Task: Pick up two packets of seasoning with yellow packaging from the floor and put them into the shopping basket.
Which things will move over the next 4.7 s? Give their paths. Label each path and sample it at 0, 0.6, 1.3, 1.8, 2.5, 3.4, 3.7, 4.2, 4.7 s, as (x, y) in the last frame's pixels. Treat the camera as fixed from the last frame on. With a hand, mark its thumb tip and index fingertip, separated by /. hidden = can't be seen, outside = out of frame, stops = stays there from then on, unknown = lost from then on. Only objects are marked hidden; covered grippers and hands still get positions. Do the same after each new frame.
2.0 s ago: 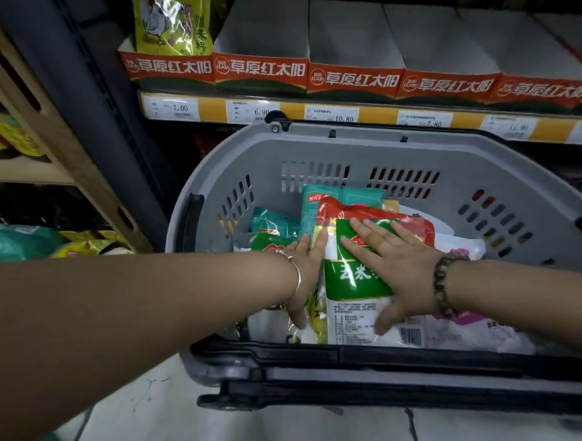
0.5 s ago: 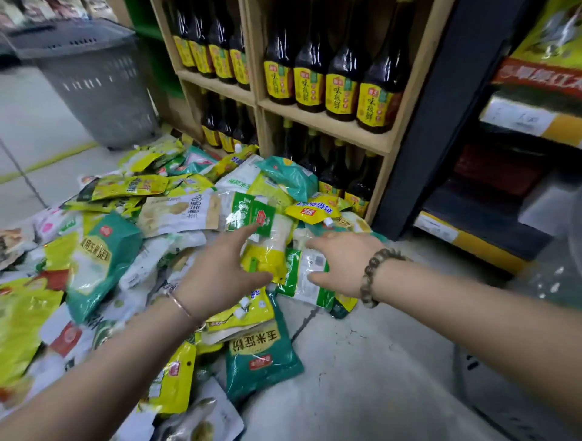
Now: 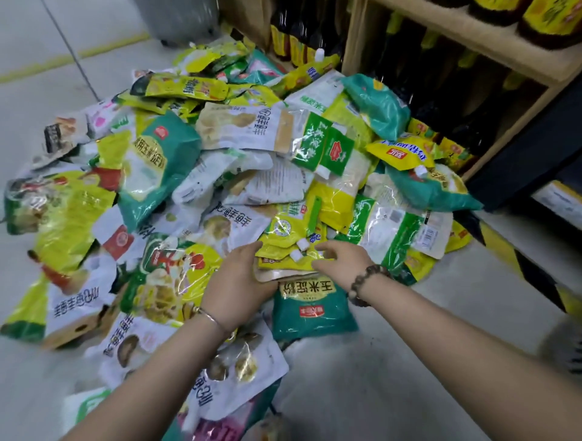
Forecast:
yellow-green Haday chicken seasoning spout pouch: (291, 221) (291, 224) (300, 217) (235, 228) (242, 239) (262, 247) (295, 241) (400, 150) outside
yellow Totole chicken seasoning spout pouch: (293, 256) (293, 256) (293, 256) (287, 240) (304, 249) (322, 277) (383, 262) (574, 186) hidden
left hand: (279, 280)/(263, 239) (272, 267)/(266, 238) (285, 236)/(285, 229) (231, 250)/(230, 247) (236, 260)/(233, 254) (253, 271)/(254, 264) (285, 265)/(286, 258) (387, 186)/(390, 177) outside
right hand: (310, 261)/(313, 245) (296, 235)/(305, 253) (339, 172)/(316, 211) (276, 225)/(296, 209) (277, 269)/(306, 224) (331, 268)/(340, 259) (396, 267)/(409, 252) (575, 193)/outside unknown

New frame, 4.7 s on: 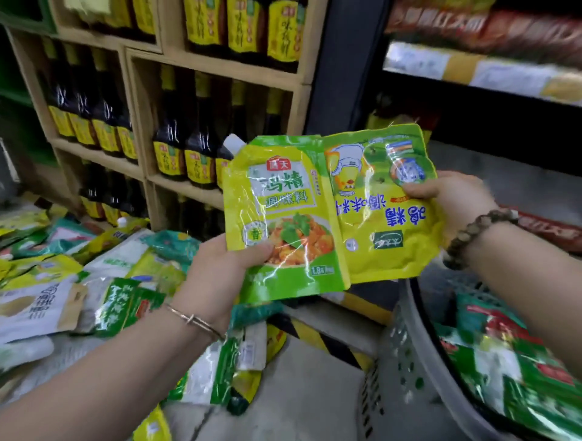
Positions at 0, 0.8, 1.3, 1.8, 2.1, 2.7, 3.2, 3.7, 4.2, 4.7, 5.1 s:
yellow-green Haday chicken seasoning spout pouch: (282, 218) outside outside (577, 362) outside outside stops
yellow Totole chicken seasoning spout pouch: (382, 205) outside outside outside outside outside stops
left hand: (275, 246)/(276, 238) (562, 330)/(551, 312) outside outside/(546, 335) outside/(559, 341) (577, 366)/(545, 341) (390, 264)/(385, 218) (80, 416)/(68, 366) outside outside outside
right hand: (394, 187)/(404, 179) outside outside (577, 389)/outside outside outside (418, 251)/(415, 216) (162, 354)/(159, 326) outside outside outside

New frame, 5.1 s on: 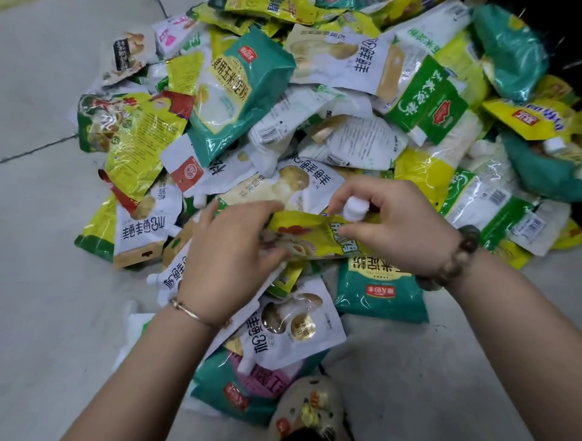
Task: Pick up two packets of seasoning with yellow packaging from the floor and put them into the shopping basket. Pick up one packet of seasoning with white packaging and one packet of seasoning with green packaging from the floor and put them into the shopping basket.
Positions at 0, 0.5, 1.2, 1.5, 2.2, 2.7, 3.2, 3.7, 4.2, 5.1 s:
yellow-green spout pouch with cartoon rooster: (305, 235) (317, 248) (303, 235) (312, 241) (373, 224) outside hidden hidden outside hidden
yellow Totole seasoning packet with red price mark: (386, 220) (386, 220) (377, 217) (410, 264) (519, 275) outside hidden hidden hidden hidden
left hand: (291, 251)/(282, 209) (307, 235)/(298, 246) (290, 225)/(290, 234) (301, 230)/(302, 236) (363, 216)/(361, 227) outside unknown
right hand: (335, 230)/(329, 216) (397, 207)/(408, 196) (384, 206)/(396, 219) (415, 258)/(422, 257) (533, 247)/(539, 241) outside unknown

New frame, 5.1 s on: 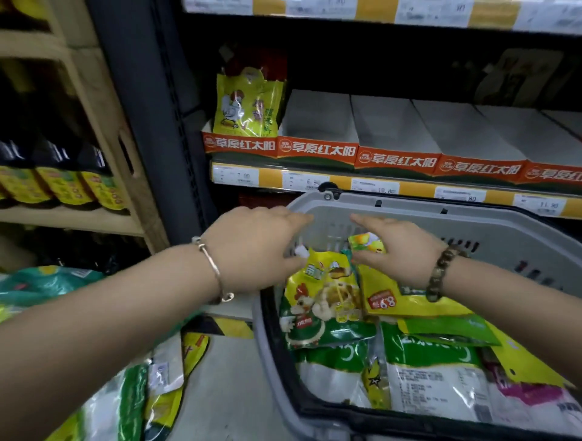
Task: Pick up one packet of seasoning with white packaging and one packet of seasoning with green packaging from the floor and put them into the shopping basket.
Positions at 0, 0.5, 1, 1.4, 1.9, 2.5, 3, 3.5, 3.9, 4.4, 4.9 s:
cream-white Shuanghui seasoning spout pouch: outside outside outside outside outside outside outside outside outside (194, 223) (357, 312)
teal-green corn starch packet: outside outside outside outside outside outside outside (115, 435) (75, 321) (369, 183) (460, 326)
left hand: (313, 254)/(322, 205) outside outside outside outside outside outside outside outside (191, 208)/(193, 184) (342, 301)/(348, 281)
right hand: (346, 249)/(343, 208) (20, 351)/(15, 308) outside outside outside outside outside (120, 430)/(125, 405) (93, 300)/(96, 282) (372, 148)/(385, 133) (457, 306)/(463, 301)

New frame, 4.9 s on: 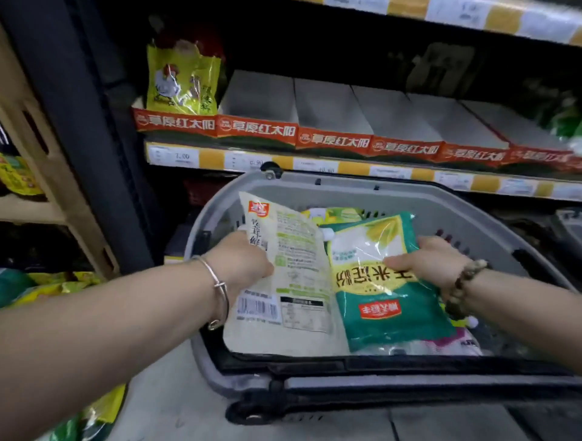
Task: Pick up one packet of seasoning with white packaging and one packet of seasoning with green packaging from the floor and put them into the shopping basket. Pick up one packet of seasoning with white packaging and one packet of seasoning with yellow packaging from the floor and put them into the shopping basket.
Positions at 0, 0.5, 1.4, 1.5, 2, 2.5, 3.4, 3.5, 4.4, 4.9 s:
cream-white Shuanghui seasoning spout pouch: (286, 277) (310, 303) (288, 307) (287, 297) stops
teal-green corn starch packet: (380, 282) (383, 290) (370, 292) (386, 310) stops
left hand: (272, 268)/(280, 250) (324, 322)/(321, 237) (307, 337)/(319, 254) (305, 314)/(311, 240) outside outside outside outside unknown
right hand: (378, 265)/(383, 261) (386, 307)/(403, 205) (359, 340)/(350, 242) (347, 313)/(339, 234) outside outside outside outside outside outside

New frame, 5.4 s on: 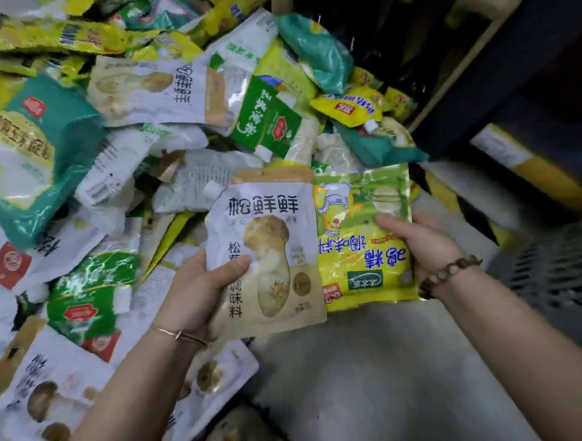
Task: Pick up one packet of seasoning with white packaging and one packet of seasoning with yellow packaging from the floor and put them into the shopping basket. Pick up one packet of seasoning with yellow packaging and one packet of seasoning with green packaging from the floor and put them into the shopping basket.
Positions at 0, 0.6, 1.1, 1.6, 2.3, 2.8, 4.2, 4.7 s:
white and tan matsutake seasoning spout pouch: (266, 253) (576, 56) hidden outside outside outside hidden hidden
yellow Totole seasoning packet with red price mark: (364, 238) outside hidden outside outside outside hidden hidden
left hand: (250, 264)/(250, 251) (538, 39)/(567, 10) unknown
right hand: (370, 220)/(369, 213) outside unknown

